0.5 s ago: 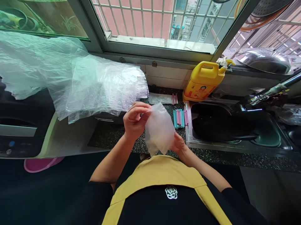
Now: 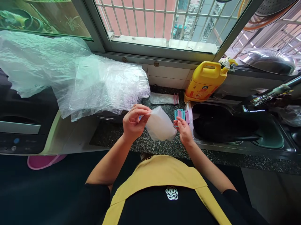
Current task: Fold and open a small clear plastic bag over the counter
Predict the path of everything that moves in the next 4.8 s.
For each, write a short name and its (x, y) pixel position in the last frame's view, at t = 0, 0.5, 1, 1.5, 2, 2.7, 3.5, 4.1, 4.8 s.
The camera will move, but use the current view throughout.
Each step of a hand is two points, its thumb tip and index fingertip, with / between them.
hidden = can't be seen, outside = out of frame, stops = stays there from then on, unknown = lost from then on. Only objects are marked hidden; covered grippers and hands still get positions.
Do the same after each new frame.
small translucent plastic bag: (160, 124) (164, 134) (166, 130) (165, 127) (163, 136) (165, 130) (165, 123) (162, 122) (165, 129)
left hand: (151, 115)/(151, 116) (164, 121)/(164, 122) (164, 124)/(158, 118) (166, 122)/(163, 123) (170, 122)/(167, 121) (160, 118)/(159, 121) (144, 114)/(144, 112) (141, 112)/(141, 111) (148, 117)/(147, 115)
right hand: (178, 121)/(176, 118) (167, 129)/(166, 118) (171, 121)/(174, 124) (171, 123)/(171, 114) (170, 121)/(168, 122) (179, 121)/(184, 123) (172, 128)/(174, 129) (171, 139)/(169, 132) (175, 119)/(171, 114)

